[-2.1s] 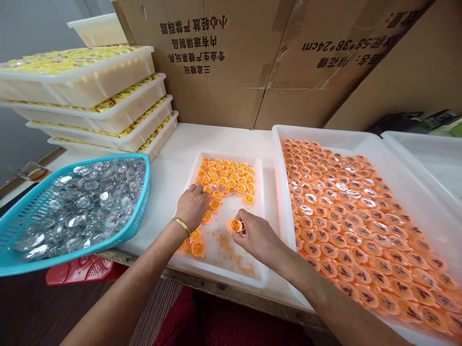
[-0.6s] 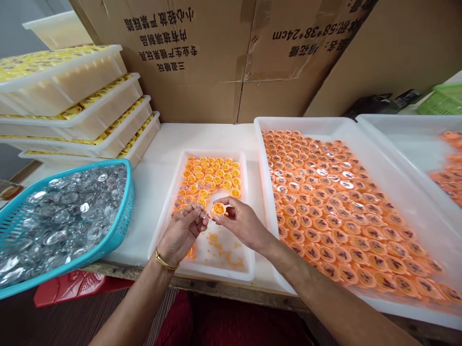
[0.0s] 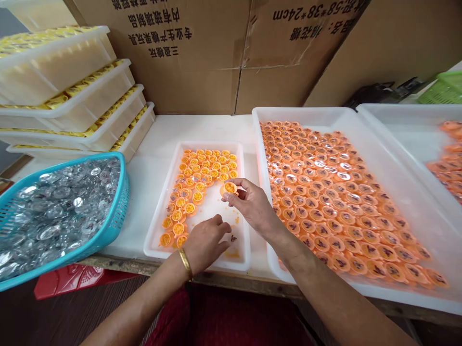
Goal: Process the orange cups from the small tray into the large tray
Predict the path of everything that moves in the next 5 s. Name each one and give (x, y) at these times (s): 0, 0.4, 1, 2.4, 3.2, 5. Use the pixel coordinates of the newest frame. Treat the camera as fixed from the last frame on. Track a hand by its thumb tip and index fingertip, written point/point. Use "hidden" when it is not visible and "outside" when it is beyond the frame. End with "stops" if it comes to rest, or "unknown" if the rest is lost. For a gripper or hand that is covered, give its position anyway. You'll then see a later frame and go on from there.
orange plastic cup: (230, 188) (229, 188) (225, 195) (218, 203) (223, 199) (312, 118)
clear printed lid: (232, 237) (228, 221) (222, 194) (219, 201) (223, 197) hidden
left hand: (225, 239)/(230, 233) (229, 238)/(237, 235) (209, 205)/(223, 194) (219, 199)/(224, 193) (224, 200)/(217, 206) unknown
right hand: (224, 192)/(225, 185) (225, 195)/(222, 184) (217, 201)/(215, 193) (219, 208)/(214, 207) (222, 196)/(217, 186) (315, 112)/(319, 109)

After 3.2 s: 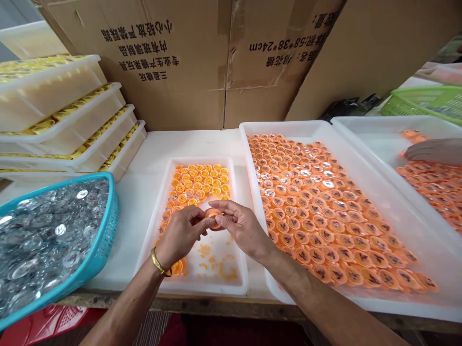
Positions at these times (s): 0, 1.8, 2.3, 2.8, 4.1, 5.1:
orange plastic cup: (214, 218) (292, 133) hidden hidden hidden hidden
right hand: (213, 216)/(208, 205) (294, 128)/(297, 125) (228, 174)/(224, 173) (204, 198)/(200, 190) (206, 228)/(202, 224) (202, 233)/(203, 225)

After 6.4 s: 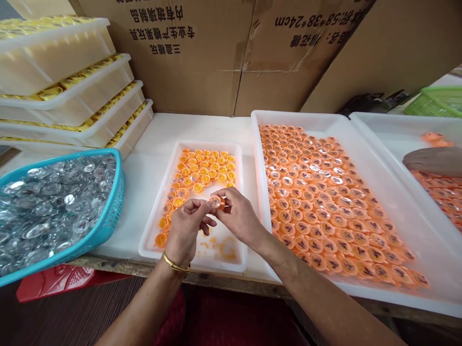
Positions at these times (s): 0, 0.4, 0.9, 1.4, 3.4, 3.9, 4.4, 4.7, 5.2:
orange plastic cup: (216, 202) (214, 201) (217, 200) (216, 197) (317, 123) (315, 124) hidden hidden hidden
left hand: (214, 202)/(209, 208) (215, 199)/(207, 208) (218, 200)/(213, 201) (219, 206)/(216, 197) unknown
right hand: (214, 207)/(212, 199) (213, 207)/(210, 196) (216, 200)/(215, 191) (221, 198)/(218, 178) (323, 111)/(325, 109) (317, 113)/(320, 109) (310, 106)/(307, 110) (239, 164)/(236, 165) (226, 191)/(230, 186)

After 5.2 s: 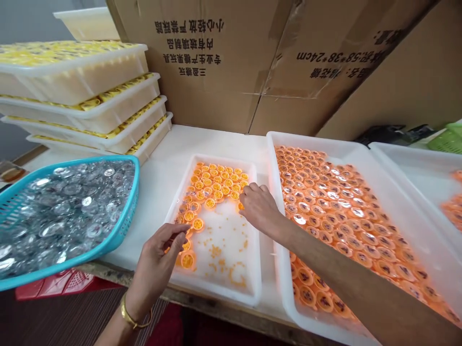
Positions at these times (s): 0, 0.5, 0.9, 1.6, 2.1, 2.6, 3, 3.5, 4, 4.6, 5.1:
orange plastic cup: (241, 207) (226, 236) (225, 237) (223, 227) (232, 220) (230, 222) (227, 227) (237, 213) (241, 211) (233, 223) (238, 221)
clear printed lid: hidden hidden hidden (208, 234) (240, 255) (240, 255) (240, 255) (240, 255) (230, 235) (215, 208) (237, 219)
left hand: (184, 233)/(189, 227) (176, 218)/(183, 215) (196, 209)/(195, 214) (202, 231)/(200, 237) (215, 251)/(222, 250) (213, 246)/(218, 250) (222, 217)/(226, 219) (229, 252)/(234, 247) (230, 239)/(230, 244) (219, 208)/(215, 208) (231, 228)/(239, 222)
right hand: (238, 209)/(243, 205) (238, 223)/(224, 224) (230, 229)/(230, 235) (232, 230)/(232, 233) (240, 225)/(240, 226) (240, 225)/(240, 229) (234, 229)/(234, 230) (240, 216)/(245, 216) (245, 215)/(249, 214) (237, 223)/(243, 225) (239, 219)/(244, 221)

